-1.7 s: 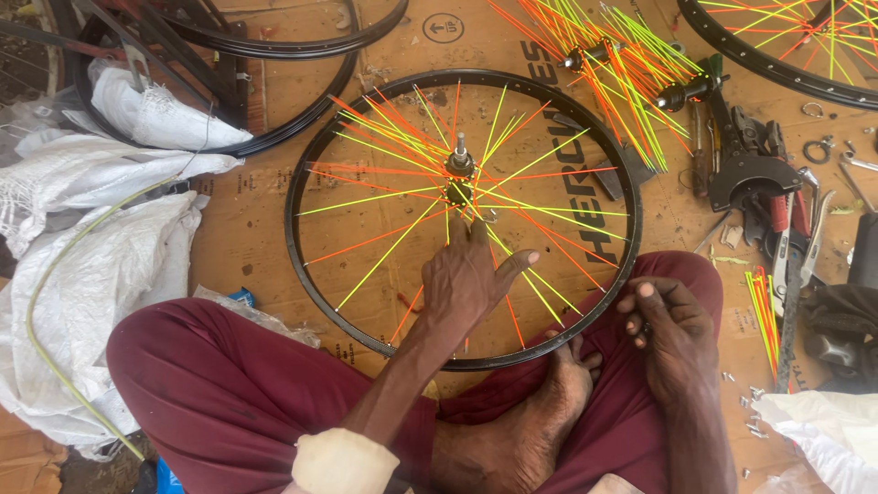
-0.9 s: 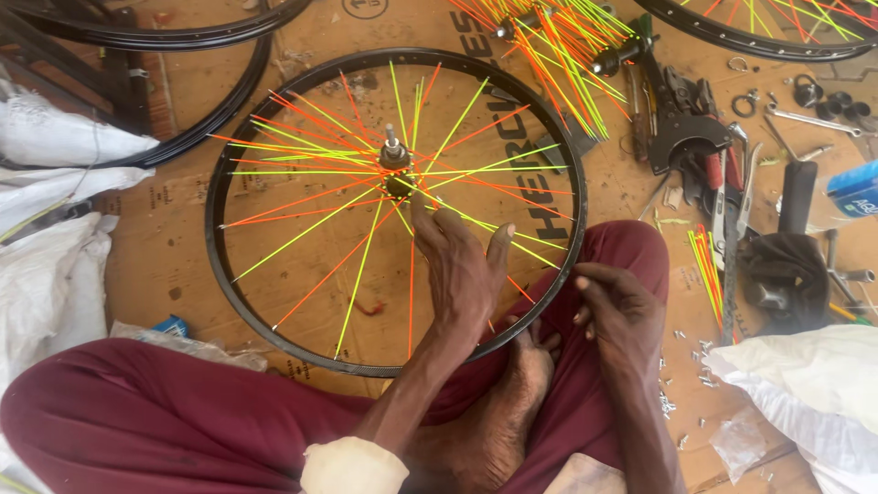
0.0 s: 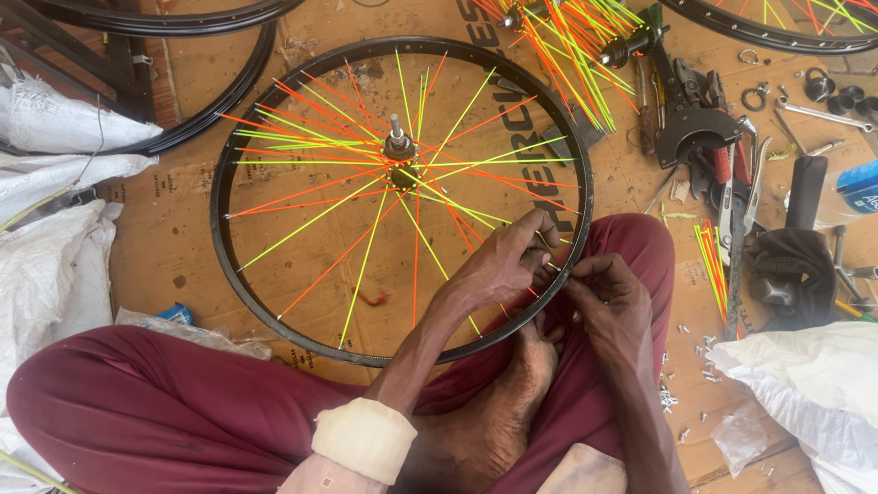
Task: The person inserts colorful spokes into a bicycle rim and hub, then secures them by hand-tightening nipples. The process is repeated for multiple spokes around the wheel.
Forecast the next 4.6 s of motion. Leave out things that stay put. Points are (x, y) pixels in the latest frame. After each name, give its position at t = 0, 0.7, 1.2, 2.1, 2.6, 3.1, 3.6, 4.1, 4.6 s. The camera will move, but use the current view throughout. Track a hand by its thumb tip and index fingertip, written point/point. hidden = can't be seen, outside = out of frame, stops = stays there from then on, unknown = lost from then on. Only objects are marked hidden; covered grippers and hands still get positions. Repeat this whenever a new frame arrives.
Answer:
left hand: (542, 258)/(548, 242) (560, 262)/(559, 232) (558, 261)/(564, 225) (534, 325)/(522, 289) (550, 264)/(553, 251) (541, 266)/(549, 255) (555, 267)/(554, 242) (552, 266)/(562, 231) (553, 262)/(561, 230)
right hand: (567, 277)/(576, 271) (567, 278)/(569, 270) (604, 276)/(600, 256) (601, 278)/(594, 269) (573, 284)/(574, 275) (561, 289)/(567, 285) (560, 286)/(562, 279) stops

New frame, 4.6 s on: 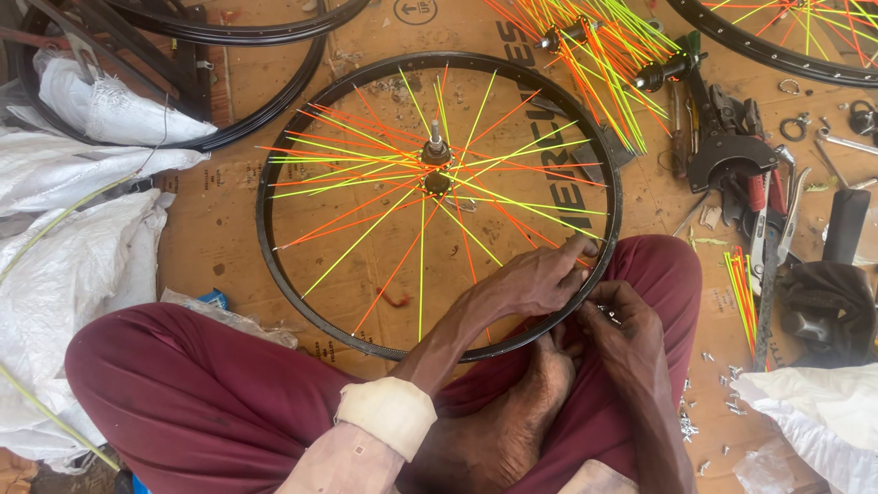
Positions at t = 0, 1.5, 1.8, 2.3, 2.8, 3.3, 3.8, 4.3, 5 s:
left hand: (577, 278)/(587, 247) (373, 191)/(378, 171) (373, 202)/(374, 180) (390, 200)/(391, 201) (408, 215)/(406, 200) (461, 222)/(454, 214) (495, 251)/(466, 208) (544, 237)/(485, 210) (574, 277)/(572, 261)
right hand: (583, 303)/(583, 299) (582, 299)/(582, 295) (582, 300)/(581, 296) (581, 300)/(583, 298) (583, 300)/(582, 297) (622, 299)/(617, 293) (624, 298)/(616, 295) (633, 297)/(630, 286) (590, 298)/(598, 294)

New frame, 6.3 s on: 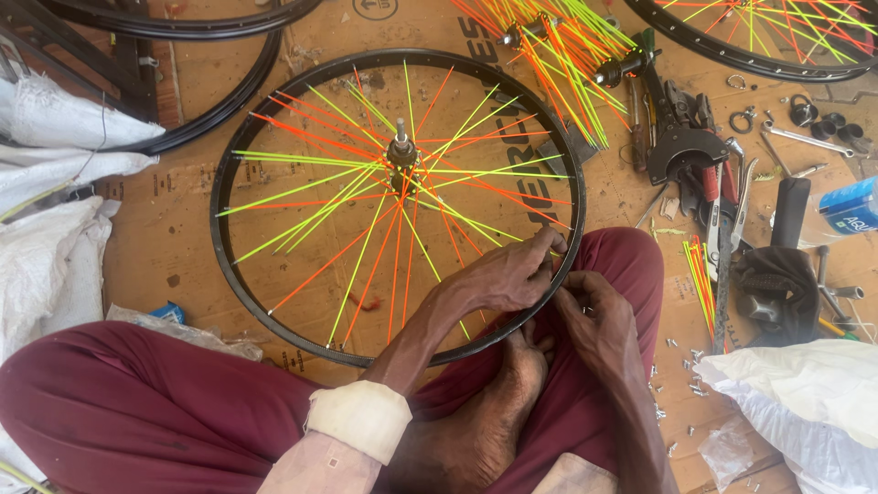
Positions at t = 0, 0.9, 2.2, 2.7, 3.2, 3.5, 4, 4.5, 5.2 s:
left hand: (551, 274)/(557, 247) (552, 270)/(559, 235) (561, 266)/(542, 265) (531, 271)/(535, 245) (533, 274)/(536, 248) (543, 274)/(547, 252) (547, 272)/(552, 242) (553, 269)/(559, 239) (526, 240)/(526, 216)
right hand: (559, 290)/(564, 283) (594, 293)/(589, 280) (571, 295)/(569, 283) (557, 297)/(560, 291) (557, 290)/(562, 284) stops

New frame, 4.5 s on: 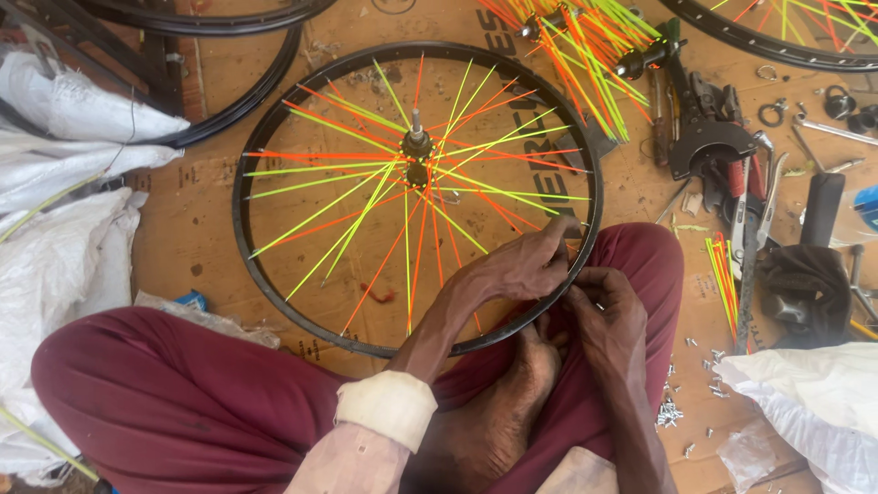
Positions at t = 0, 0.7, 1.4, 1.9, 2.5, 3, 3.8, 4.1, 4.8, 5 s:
black bicycle wheel with orange and yellow spokes: (417, 198) (422, 197) (421, 200) (406, 199) (404, 202) (404, 203) (400, 202) (399, 203) stops
left hand: (569, 263)/(576, 233) (543, 234)/(543, 210) (387, 161)/(396, 124) (335, 196)/(349, 149) (354, 201)/(354, 189) (418, 211)/(391, 190) (395, 178)/(439, 203) (462, 196)/(475, 199) (548, 273)/(555, 253) (551, 281)/(553, 261)
right hand: (571, 286)/(574, 278) (571, 284)/(572, 277) (550, 295)/(554, 306) (565, 236)/(567, 241) (592, 252)/(587, 237) (590, 201)/(585, 191) (416, 139)/(400, 125) (489, 180)/(487, 182) (580, 278)/(578, 265) (565, 279)/(569, 272)

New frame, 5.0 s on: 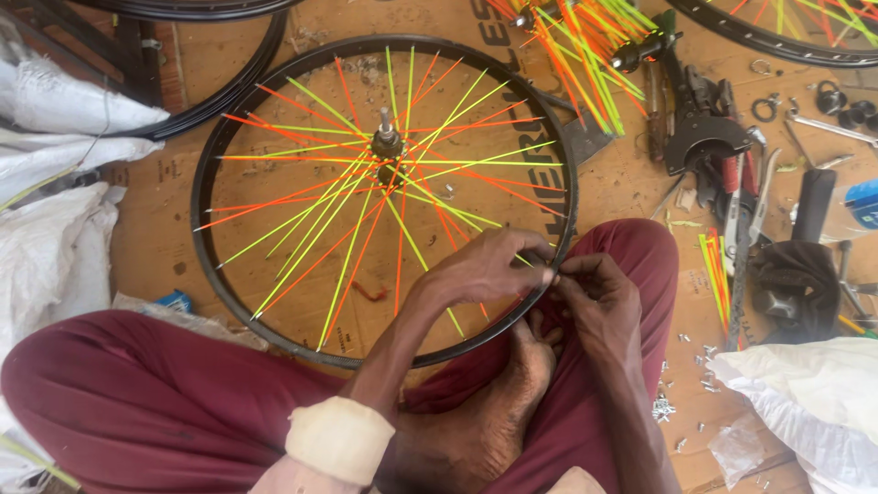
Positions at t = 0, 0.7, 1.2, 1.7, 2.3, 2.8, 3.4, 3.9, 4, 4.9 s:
handful of small silver spoke nipples: hidden hidden hidden (592, 296) (571, 309) (572, 308) hidden hidden hidden hidden
left hand: (547, 280)/(549, 259) (527, 264)/(529, 253) (545, 269)/(545, 243) (547, 259)/(545, 234) (545, 264)/(551, 231) (549, 270)/(556, 231) (554, 260)/(546, 250) (534, 265)/(539, 246) (536, 265)/(540, 247) (543, 255)/(557, 219)
right hand: (560, 277)/(564, 271) (557, 284)/(561, 279) (557, 276)/(563, 269) (598, 284)/(595, 260) (576, 281)/(568, 273) (576, 277)/(567, 273) (567, 281)/(566, 272) (551, 285)/(556, 280) (550, 284)/(556, 279) (553, 277)/(555, 267)

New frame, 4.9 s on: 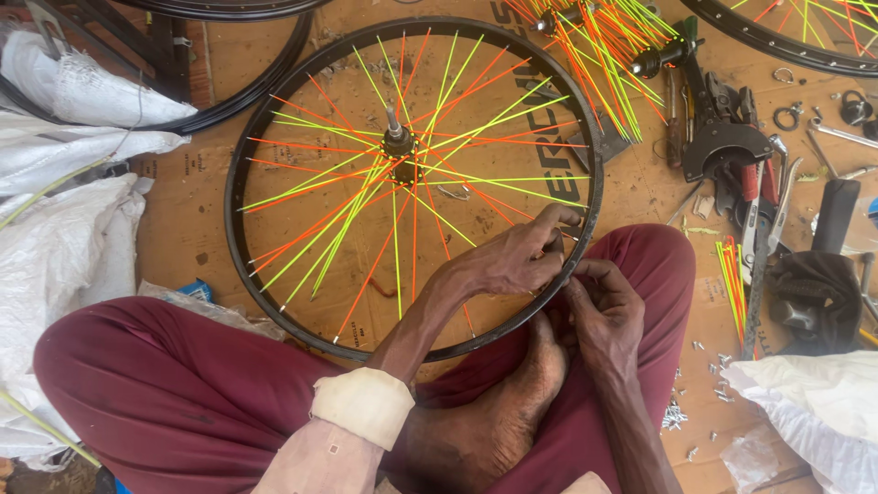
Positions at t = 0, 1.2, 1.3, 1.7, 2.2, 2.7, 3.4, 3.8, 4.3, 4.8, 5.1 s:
left hand: (558, 257)/(573, 221) (416, 185)/(391, 128) (392, 183)/(365, 121) (370, 161)/(377, 140) (374, 191)/(379, 172) (373, 196)/(366, 183) (470, 204)/(464, 212) (506, 226)/(493, 202) (543, 268)/(559, 250) (550, 274)/(558, 245) (561, 271)/(567, 237)
right hand: (567, 279)/(569, 269) (572, 271)/(567, 268) (562, 275)/(568, 270) (577, 239)/(588, 234) (623, 255)/(617, 235) (608, 275)/(596, 260) (594, 274)/(589, 261) (575, 286)/(578, 277) (566, 292)/(572, 289) (565, 286)/(577, 280) (664, 319)/(662, 312)

